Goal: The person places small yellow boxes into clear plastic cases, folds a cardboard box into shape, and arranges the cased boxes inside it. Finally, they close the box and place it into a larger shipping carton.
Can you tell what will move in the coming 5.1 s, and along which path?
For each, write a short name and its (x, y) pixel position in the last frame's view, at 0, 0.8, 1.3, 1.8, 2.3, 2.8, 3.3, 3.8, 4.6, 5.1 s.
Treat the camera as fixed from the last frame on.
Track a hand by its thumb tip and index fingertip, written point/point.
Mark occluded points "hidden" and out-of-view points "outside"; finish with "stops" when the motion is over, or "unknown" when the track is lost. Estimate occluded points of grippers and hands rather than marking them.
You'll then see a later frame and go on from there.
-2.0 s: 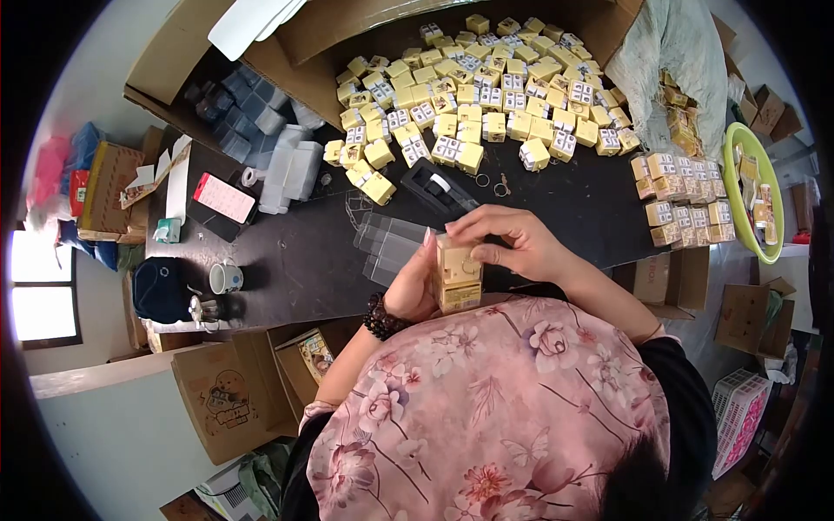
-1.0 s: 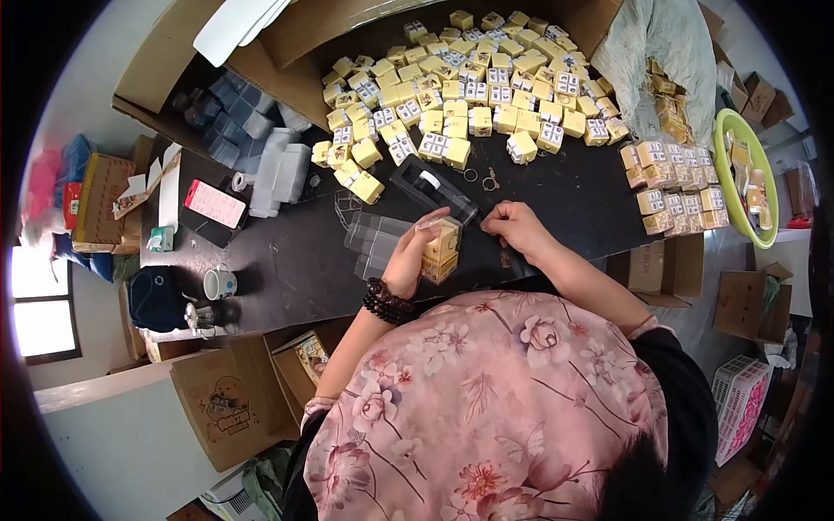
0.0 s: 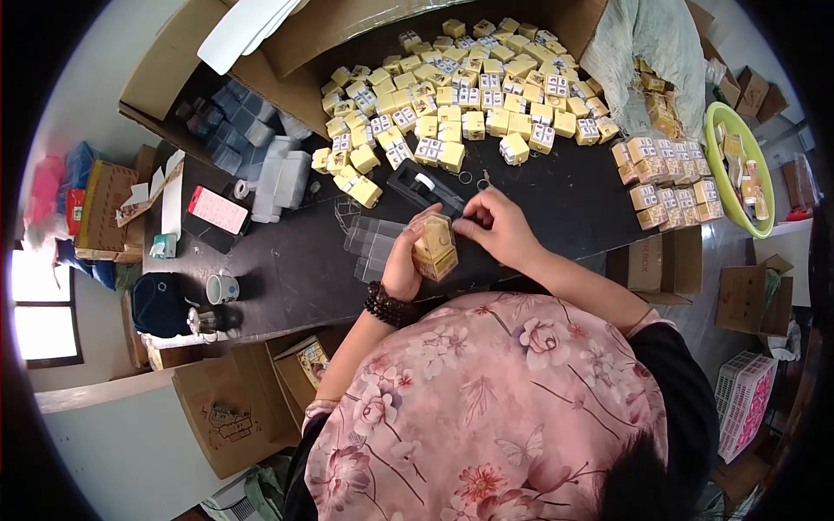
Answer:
clear case packed with a yellow keychain toy: (435, 247) (435, 245) (427, 233) (440, 233) (671, 190) (691, 193) stops
clear plastic folding case: (378, 258) (378, 258) (378, 258) (395, 259) (407, 259) (407, 281) (392, 247) (404, 248) (439, 266) (460, 267)
left hand: (416, 223)/(437, 204) (425, 225)/(439, 207) (391, 215)/(422, 196) (399, 219)/(439, 194) (421, 294)/(409, 252) (382, 290)/(391, 271) (356, 271)/(362, 230) (399, 253)/(379, 249) (420, 271)/(415, 264) (432, 290)/(444, 279)
right hand: (455, 223)/(472, 220) (473, 224)/(476, 228) (453, 252)/(457, 262) (463, 257)/(464, 253) (660, 198)/(680, 184) (673, 196)/(684, 185) (407, 243)/(387, 218) (430, 242)/(407, 217) (461, 191)/(456, 167) (595, 87)/(585, 68)

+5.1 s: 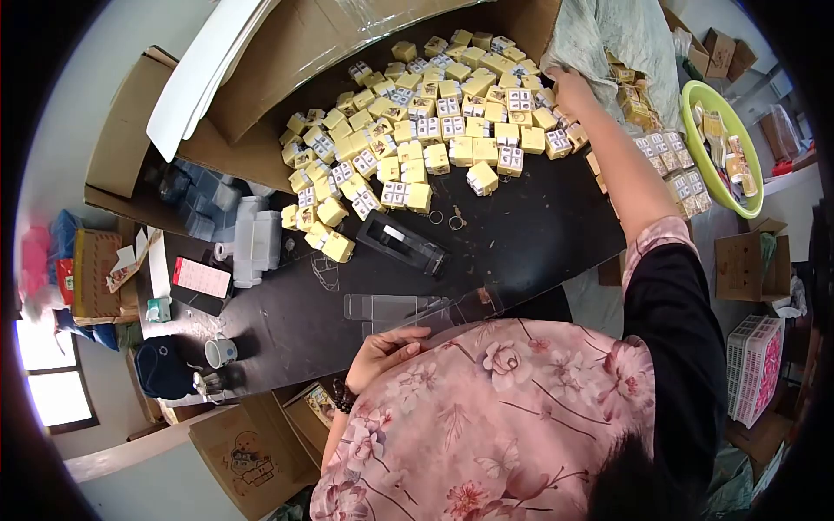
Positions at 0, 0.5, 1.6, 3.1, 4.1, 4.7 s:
clear plastic folding case: (440, 317) (435, 322) (383, 297) (381, 290) (404, 315) (410, 323)
yellow printed cardboard insert: hidden hidden (428, 278) (399, 273) (407, 306) (414, 314)
left hand: (415, 347)/(426, 333) (399, 349)/(414, 335) (387, 325)/(375, 289) (398, 322)/(378, 283) (407, 322)/(378, 286) (410, 332)/(386, 284)
right hand: (561, 91)/(548, 71) (569, 109)/(555, 94) (427, 294)/(419, 260) (426, 279)/(417, 249) (417, 299)/(410, 283) (422, 291)/(417, 287)

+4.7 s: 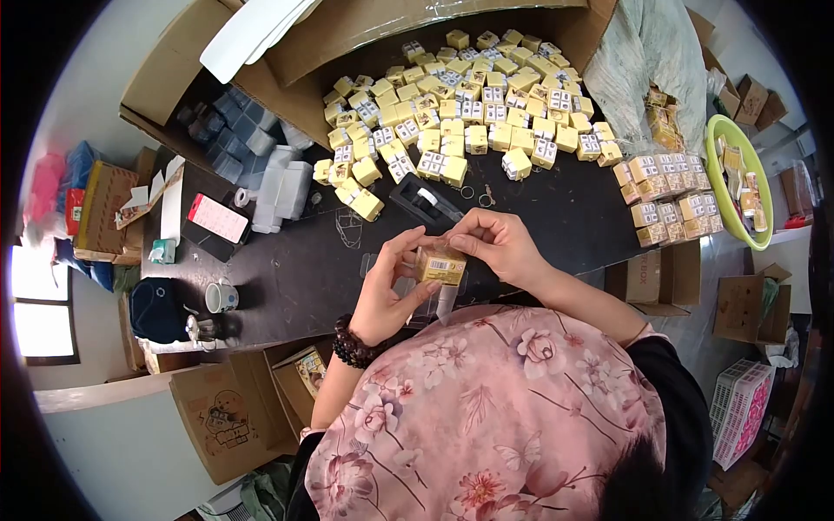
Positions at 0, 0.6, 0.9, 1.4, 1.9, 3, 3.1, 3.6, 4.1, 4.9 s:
clear plastic folding case: (438, 275) (422, 279) (442, 282) (443, 278) (456, 262) (421, 304) (418, 281) (419, 250) (428, 261) (432, 269)
yellow printed cardboard insert: (443, 267) (425, 263) (450, 269) (449, 266) (458, 251) (401, 320) (406, 299) (410, 263) (417, 278) (423, 286)
yellow cube keychain toy with white keys: (516, 164) (516, 164) (516, 164) (516, 164) (516, 164) (498, 173) (491, 190) (457, 239) (439, 254) (435, 264)
left hand: (436, 285)/(422, 231) (417, 267)/(419, 249) (442, 274)/(450, 254) (444, 271)/(449, 252) (447, 272)/(456, 252) (404, 329)/(411, 294) (414, 317)/(412, 281) (423, 273)/(404, 228) (433, 282)/(421, 233) (448, 291)/(421, 241)
right hand: (454, 246)/(449, 242) (472, 218)/(469, 206) (460, 228)/(462, 223) (473, 238)/(476, 242) (469, 252)/(472, 263) (507, 173)/(500, 153) (515, 182)/(487, 168) (477, 223)/(453, 216) (461, 259)/(454, 233) (461, 264)/(452, 250)

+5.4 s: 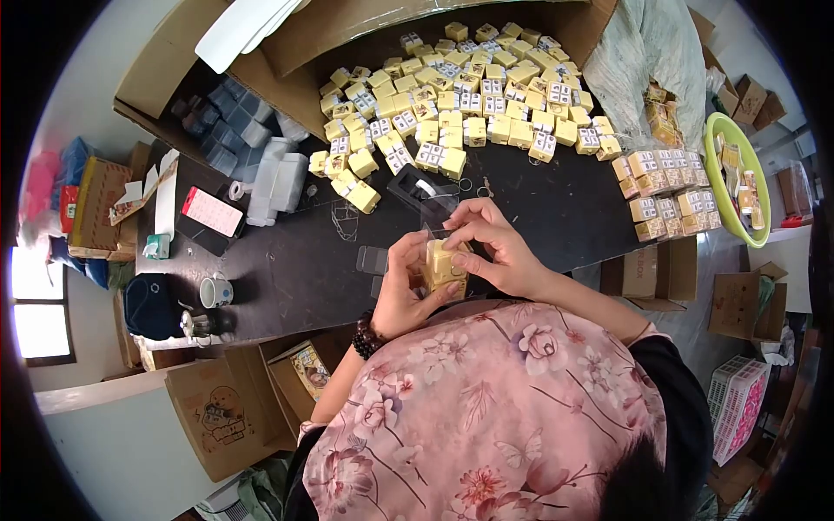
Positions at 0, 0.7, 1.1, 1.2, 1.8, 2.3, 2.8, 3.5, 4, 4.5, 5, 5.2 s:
clear plastic folding case: (446, 266) (448, 268) (452, 273) (453, 273) (445, 269) (446, 266) (449, 269) (450, 263) (469, 263) (682, 211) stops
clear plastic folding case: (373, 260) (373, 260) (373, 260) (373, 260) (373, 260) (373, 260) (373, 260) (373, 260) (373, 260) (413, 271) (453, 247) (431, 251)
yellow printed cardboard insert: (447, 287) (452, 291) (456, 294) (456, 294) (446, 290) (445, 285) (451, 289) (448, 276) (477, 285) (606, 249) (680, 225) (680, 225)
yellow cube keychain toy with white keys: (446, 260) (446, 258) (451, 264) (453, 265) (445, 257) (447, 255) (449, 258) (452, 253) (465, 250) (679, 203) stops
left hand: (454, 288)/(424, 234) (454, 278)/(422, 236) (459, 284)/(429, 230) (461, 285)/(431, 231) (448, 270)/(433, 235) (452, 265)/(444, 235) (453, 272)/(444, 238) (461, 280)/(450, 242) (483, 303)/(452, 225) (416, 308)/(424, 277) (423, 282)/(457, 250) (416, 278)/(413, 229)
right hand: (455, 263)/(445, 244) (458, 240)/(467, 230) (458, 240)/(451, 230) (459, 244)/(453, 238) (478, 216)/(476, 210) (458, 210)/(458, 214) (481, 234)/(482, 240) (461, 248)/(481, 265) (478, 264)/(469, 250) (673, 228)/(695, 208) (461, 245)/(447, 227) (461, 264)/(444, 240)

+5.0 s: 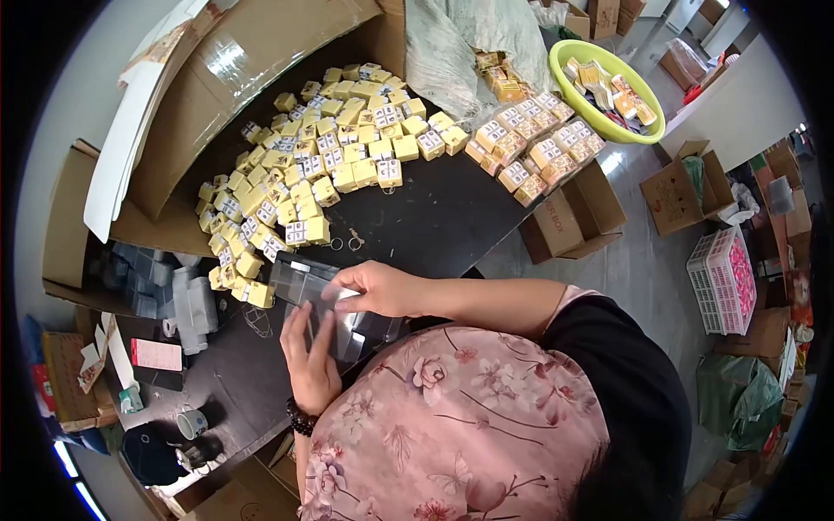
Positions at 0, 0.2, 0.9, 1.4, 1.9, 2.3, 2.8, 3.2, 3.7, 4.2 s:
clear plastic folding case: (334, 310) (316, 322) (348, 325) (357, 317) (371, 307) (363, 311) (329, 305) (312, 305) (306, 312) (302, 312)
yellow printed cardboard insert: hidden hidden hidden hidden hidden (451, 86) (342, 263) (344, 275) (331, 281) (318, 292)
left hand: (320, 352)/(329, 315) (314, 351)/(288, 314) (357, 358)/(339, 342) (335, 337)/(330, 334) (343, 338)/(349, 322) (360, 349)/(361, 323) (321, 331)/(318, 313) (314, 333)/(302, 308) (319, 338)/(304, 308) (323, 339)/(304, 307)
right hand: (332, 308)/(315, 297) (339, 324)/(316, 310) (350, 342)/(338, 332) (475, 82)/(477, 79) (504, 79)/(500, 65) (448, 87)/(449, 72) (336, 269)/(331, 246) (343, 276)/(331, 247) (337, 281)/(326, 254) (333, 287)/(325, 258)

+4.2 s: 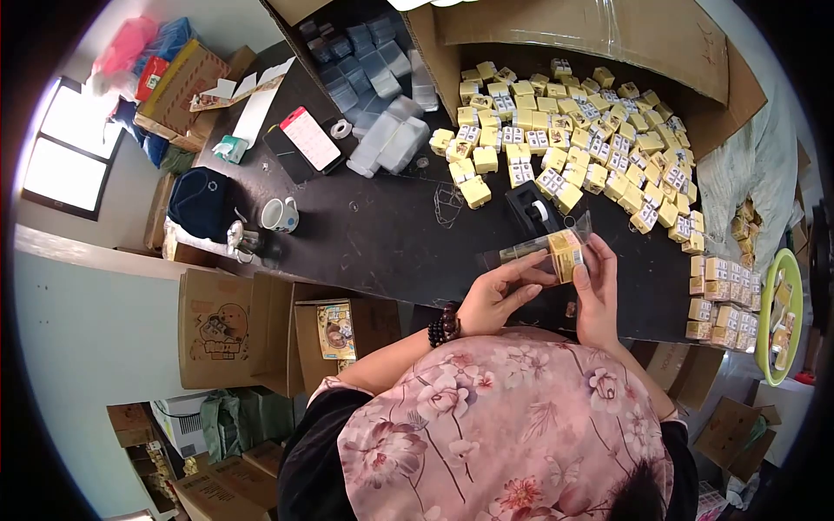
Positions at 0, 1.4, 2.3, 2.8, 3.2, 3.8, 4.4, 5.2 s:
clear plastic folding case: (542, 257) (548, 286) (482, 319) (538, 267) (556, 284) (553, 283) (559, 276) (555, 307)
yellow printed cardboard insert: (566, 255) (551, 277) (452, 323) (519, 284) (533, 296) (532, 295) (558, 311) (550, 327)
yellow cube keychain toy with white keys: (644, 219) (644, 219) (629, 239) (601, 266) (556, 286) (551, 283) (554, 277) (554, 294)
left hand: (535, 292)/(546, 254) (543, 285)/(551, 248) (449, 342)/(482, 310) (530, 303)/(533, 257) (550, 305)/(557, 256) (553, 311)/(556, 260) (564, 303)/(565, 258) (556, 301)/(567, 280)
right hand: (581, 265)/(588, 236) (571, 271)/(564, 263) (627, 242)/(640, 221) (622, 278)/(608, 243) (573, 293)/(578, 273) (572, 286)/(577, 281) (580, 287)/(592, 253) (563, 297)/(570, 279)

